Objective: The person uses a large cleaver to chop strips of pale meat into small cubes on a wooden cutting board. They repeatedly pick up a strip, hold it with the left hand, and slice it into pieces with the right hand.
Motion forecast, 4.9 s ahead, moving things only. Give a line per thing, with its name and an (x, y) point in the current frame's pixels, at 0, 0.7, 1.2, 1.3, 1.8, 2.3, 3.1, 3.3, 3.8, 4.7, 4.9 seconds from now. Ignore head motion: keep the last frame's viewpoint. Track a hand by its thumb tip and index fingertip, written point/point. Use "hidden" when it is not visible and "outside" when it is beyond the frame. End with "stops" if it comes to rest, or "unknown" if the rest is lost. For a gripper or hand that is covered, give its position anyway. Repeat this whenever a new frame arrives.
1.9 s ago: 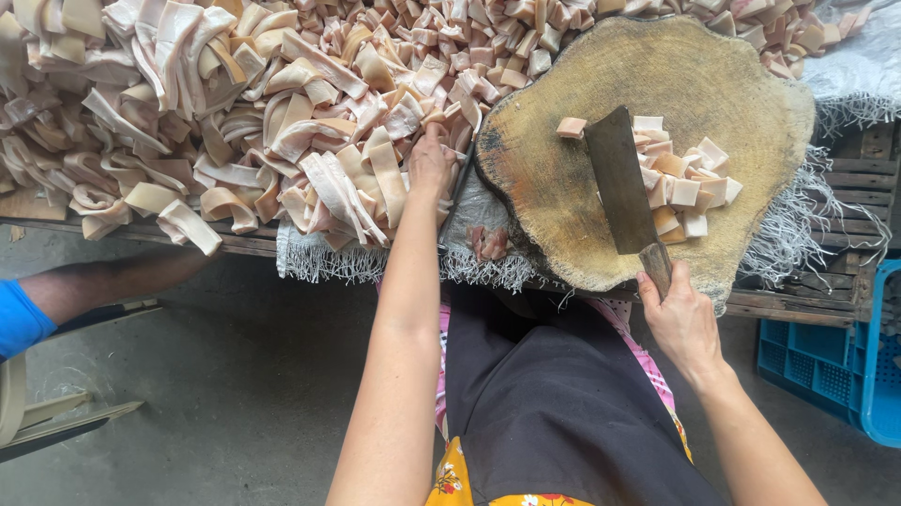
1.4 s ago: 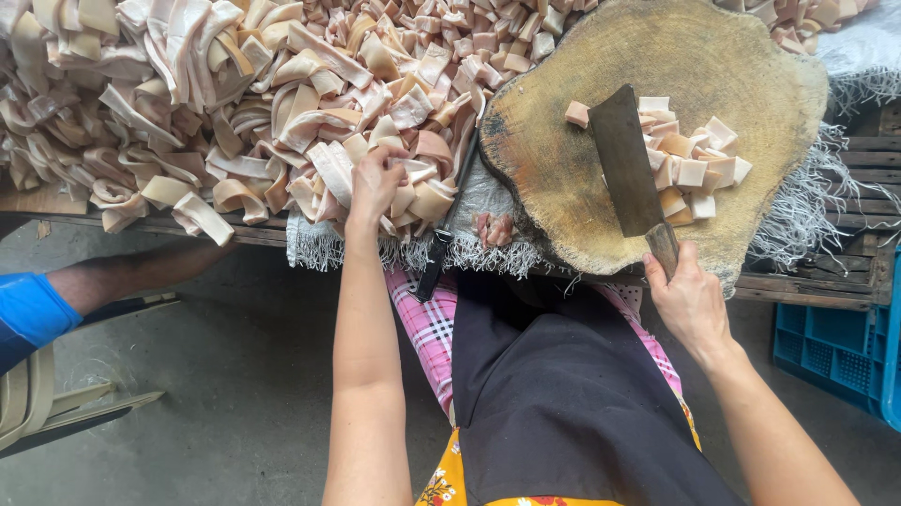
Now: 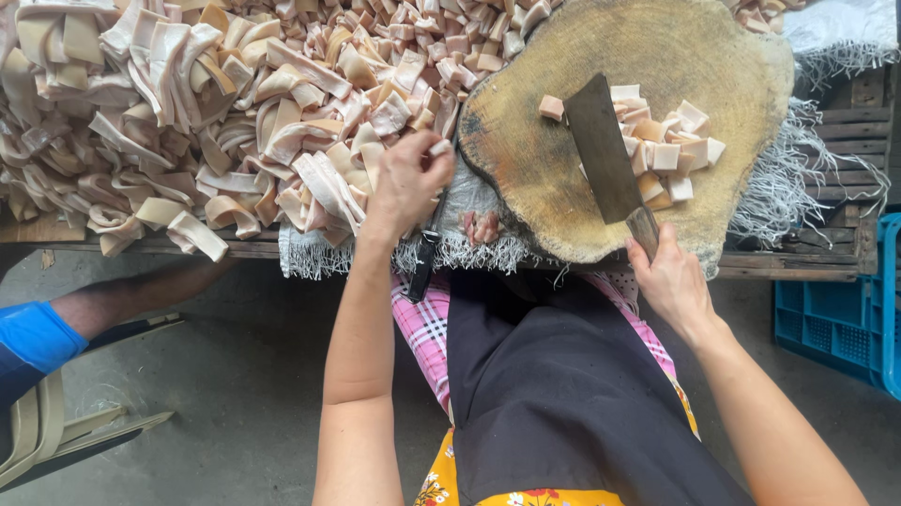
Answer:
large cleaver with wooden handle: (605, 157) (594, 124) (634, 139) (633, 128) (587, 154) (560, 176) (659, 133) (751, 132) (701, 99) (761, 41) (738, 85)
small heap of pale meat cubes: (666, 145) (666, 145) (666, 145) (666, 145) (666, 145) (666, 145) (666, 145) (666, 145) (652, 55) hidden hidden
cream pork skin strip: (439, 148) (543, 207) (541, 212) (537, 212) (533, 213) (548, 208) (547, 197) hidden hidden hidden hidden
left hand: (443, 150)/(441, 140) (511, 221)/(505, 215) (507, 225)/(503, 222) (504, 227)/(500, 224) (510, 221)/(506, 218) (531, 212)/(528, 208) (535, 203)/(532, 194) (613, 221)/(576, 166) (647, 134)/(623, 75) outside (619, 18)/(679, 12)
right hand: (630, 241)/(659, 230) (620, 239)/(642, 222) (650, 234)/(660, 234) (650, 236)/(665, 230) (622, 231)/(643, 220) (603, 251)/(626, 239) (672, 236)/(690, 229) (727, 229)/(758, 224) (676, 201)/(695, 198) (757, 172)/(784, 159) (728, 186)/(752, 179)

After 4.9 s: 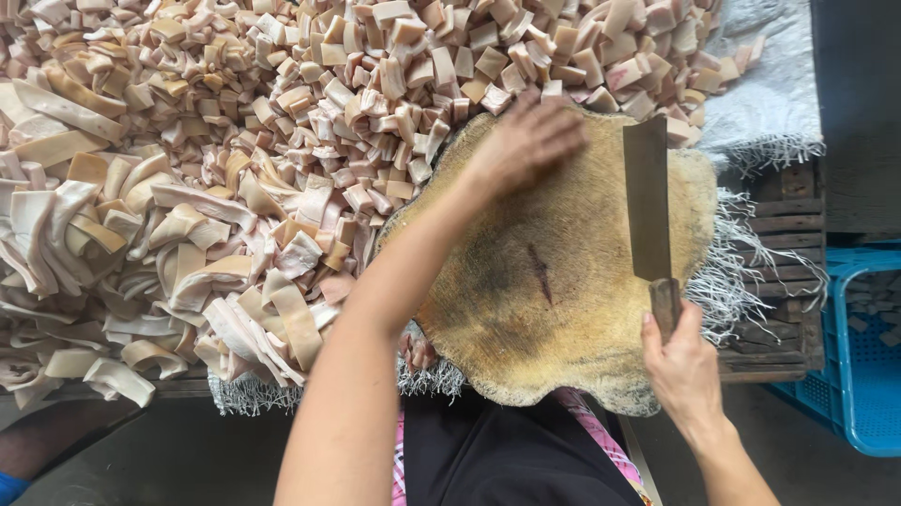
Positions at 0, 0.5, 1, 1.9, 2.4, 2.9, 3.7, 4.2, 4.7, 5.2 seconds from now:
large cleaver with wooden handle: (649, 207) (666, 161) (714, 174) (634, 268) (571, 272) (530, 282) (497, 299) (486, 286) (503, 288) (495, 291)
wide white pork skin strip: (298, 254) (298, 254) (298, 254) (345, 219) (495, 308) (486, 313) (480, 314) (485, 314) (492, 309) (481, 311)
left hand: (526, 137)/(584, 134) (460, 164)/(474, 155) (324, 146)/(333, 132) (343, 211)/(330, 205) (463, 321)/(460, 306) (448, 327)/(442, 318) (453, 332)/(445, 318) (459, 327)/(454, 315) (464, 322)/(456, 311) (461, 315)/(460, 301)
right hand: (647, 315)/(674, 302) (662, 265)/(684, 261) (699, 272)/(723, 267) (640, 359)/(663, 361) (586, 360)/(610, 354) (557, 406)/(585, 383) (536, 384)/(561, 364) (527, 389)/(551, 369) (528, 407)/(559, 383) (536, 411)/(560, 383)

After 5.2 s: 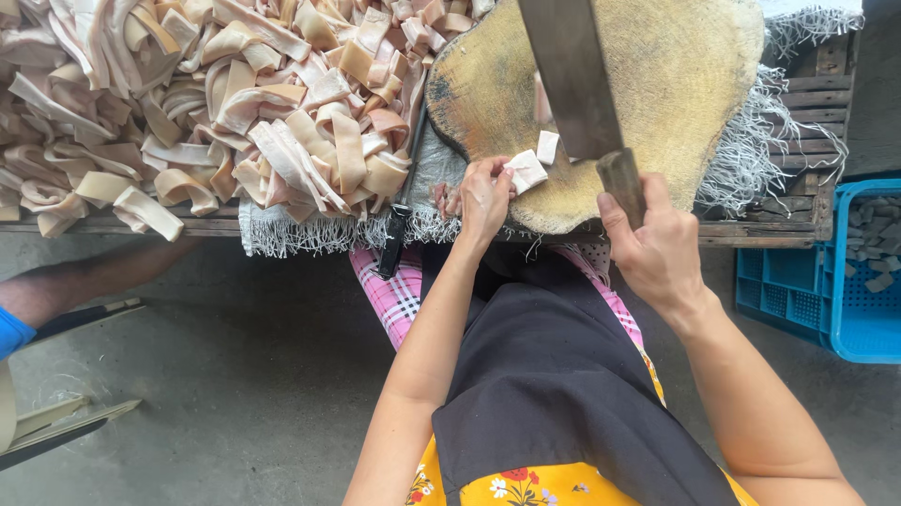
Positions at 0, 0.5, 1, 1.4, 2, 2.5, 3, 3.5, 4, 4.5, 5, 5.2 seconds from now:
large cleaver with wooden handle: (577, 82) (543, 135) (616, 104) (578, 127) (530, 166) (578, 149) (584, 139) (574, 132) (559, 139) (613, 82) (555, 123) (575, 81)
long pale pork skin strip: hidden hidden hidden hidden hidden (383, 72) (370, 36) (519, 178) (519, 190) (504, 170) stops
left hand: (507, 169)/(505, 159) (518, 174)/(512, 165) (506, 106)/(505, 78) (477, 120)/(466, 91) (341, 93)/(327, 58) (405, 90)/(397, 72) (383, 40)/(381, 43) (481, 196)/(475, 189) (482, 204)/(480, 201) (461, 192)/(461, 189) (466, 188)/(467, 181) (476, 184)/(477, 180)
right hand: (606, 200)/(625, 187) (585, 217)/(593, 219) (630, 211)/(637, 206) (602, 235)/(619, 224) (576, 250)/(591, 234) (605, 233)/(634, 227) (608, 225)/(635, 218) (601, 217)/(622, 211) (595, 222)/(616, 210) (631, 204)/(660, 182) (596, 210)/(617, 199) (610, 200)/(632, 182)

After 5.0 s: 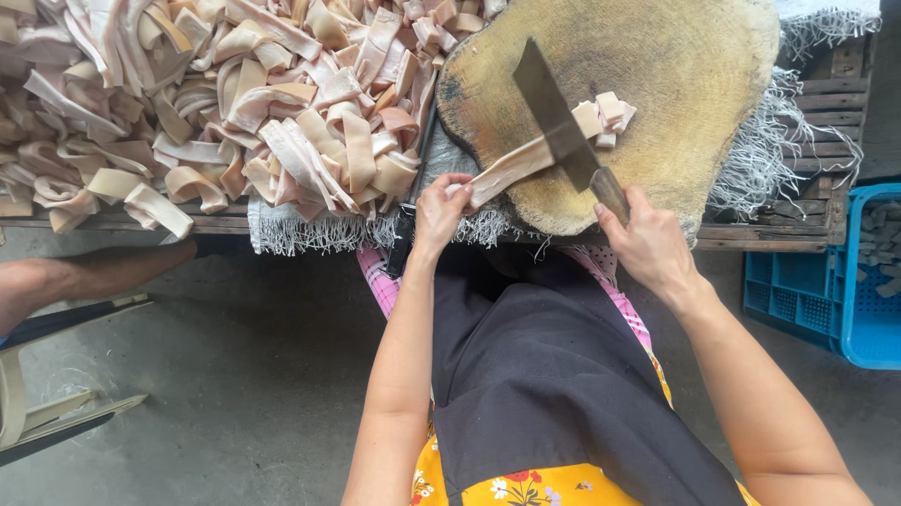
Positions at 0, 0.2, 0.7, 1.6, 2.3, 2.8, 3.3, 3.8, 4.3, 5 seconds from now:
large cleaver with wooden handle: (558, 121) (578, 79) (568, 129) (590, 91) (544, 151) (533, 148) (640, 97) (538, 172) (600, 137) (590, 118)
long pale pork skin strip: (510, 170) (508, 171) (496, 186) (526, 183) (527, 185) (533, 177) (530, 176) hidden hidden hidden
pinkish pork skin strip: hidden hidden hidden hidden hidden hidden hidden (394, 124) (395, 130) (523, 163)
left hand: (469, 187)/(469, 180) (478, 183)/(479, 179) (459, 197)/(461, 192) (498, 189)/(492, 186) (514, 179)/(509, 174) (517, 175)/(512, 169) (513, 129)/(517, 90) (364, 147)/(354, 132) (392, 132)/(390, 122) (497, 174)/(486, 166)
right hand: (599, 208)/(620, 197) (613, 197)/(635, 179) (605, 212)/(623, 203) (604, 214)/(629, 196) (580, 236)/(604, 225) (569, 235)/(594, 221) (643, 211)/(651, 211) (588, 254)/(602, 239) (623, 224)/(650, 219) (611, 201)/(632, 192)

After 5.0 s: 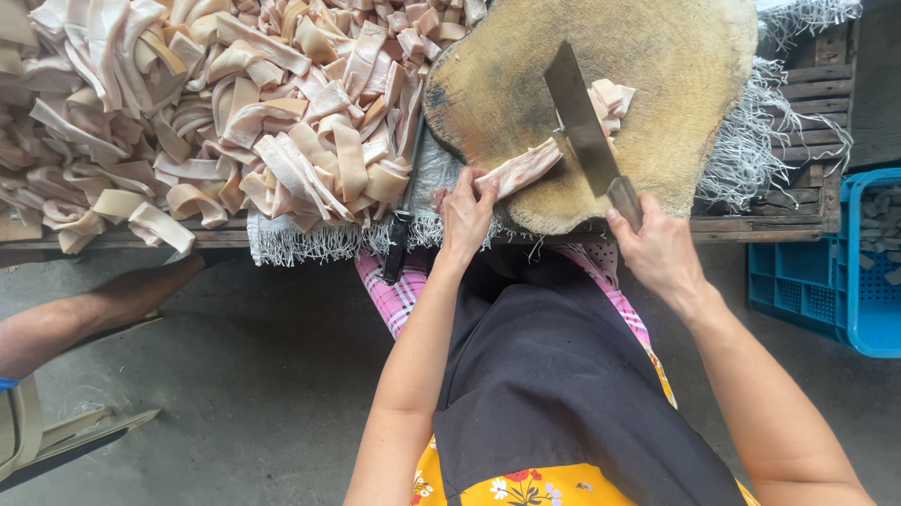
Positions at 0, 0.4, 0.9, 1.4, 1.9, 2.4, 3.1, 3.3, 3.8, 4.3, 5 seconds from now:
large cleaver with wooden handle: (583, 125) (542, 136) (569, 84) (605, 78) (584, 81) (555, 91) (547, 106) (515, 176) (597, 144) (593, 137) (590, 88)
tan and white pork skin strip: (349, 162) (349, 162) (349, 162) (349, 162) (349, 162) (349, 162) (349, 162) (359, 158) (396, 111) (536, 170) (542, 171)
left hand: (495, 182)/(483, 174) (493, 190)/(484, 183) (504, 187)/(497, 182) (511, 183)/(506, 176) (512, 180)/(509, 169) (510, 174)/(508, 165) (459, 185)/(448, 164) (370, 183)/(344, 171) (408, 139)/(400, 119) (483, 175)/(478, 163) (523, 191)/(519, 180)
right hand: (606, 206)/(627, 196) (571, 211)/(598, 209) (595, 199)/(611, 183) (613, 192)/(632, 182) (605, 198)/(625, 180) (599, 205)/(618, 191) (583, 219)/(602, 200) (564, 254)/(580, 243) (621, 222)/(645, 230) (616, 217)/(640, 221) (621, 190)/(635, 187)

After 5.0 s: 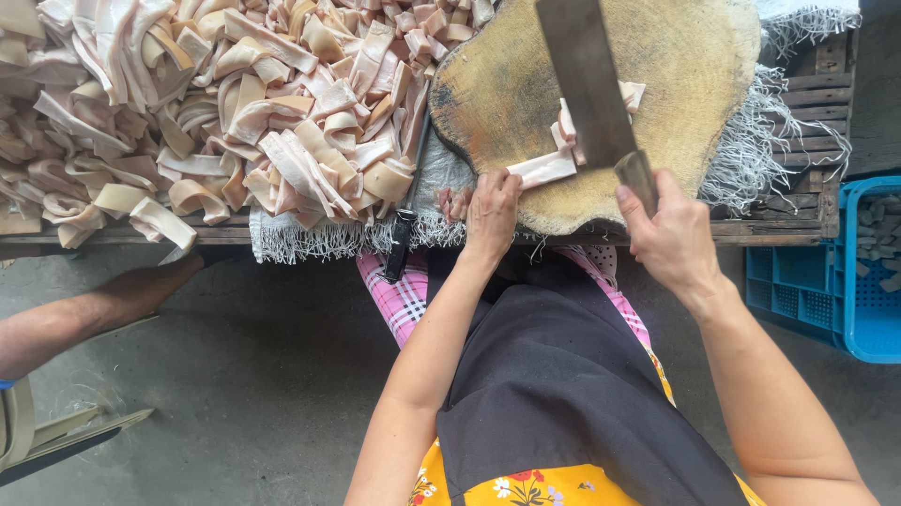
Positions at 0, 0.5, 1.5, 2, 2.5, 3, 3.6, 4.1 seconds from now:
large cleaver with wooden handle: (588, 87) (590, 126) (551, 140) (525, 174) (476, 154) (442, 132) (561, 137) (586, 153)
tan and white pork skin strip: (541, 170) (537, 165) (527, 159) (513, 175) (480, 154) (466, 147) (466, 147) (527, 164)
left hand: (521, 190)/(517, 179) (485, 180)/(505, 159) (517, 159)/(498, 139) (487, 166)/(475, 153) (484, 170)/(464, 161) (434, 182)/(427, 176) (412, 180)/(425, 161) (499, 144)/(496, 131)
right hand: (619, 190)/(633, 187) (618, 220)/(632, 215) (594, 225)/(608, 212) (580, 243)/(594, 225) (535, 212)/(556, 199) (497, 189)/(518, 173) (609, 231)/(624, 220) (616, 229)/(642, 224)

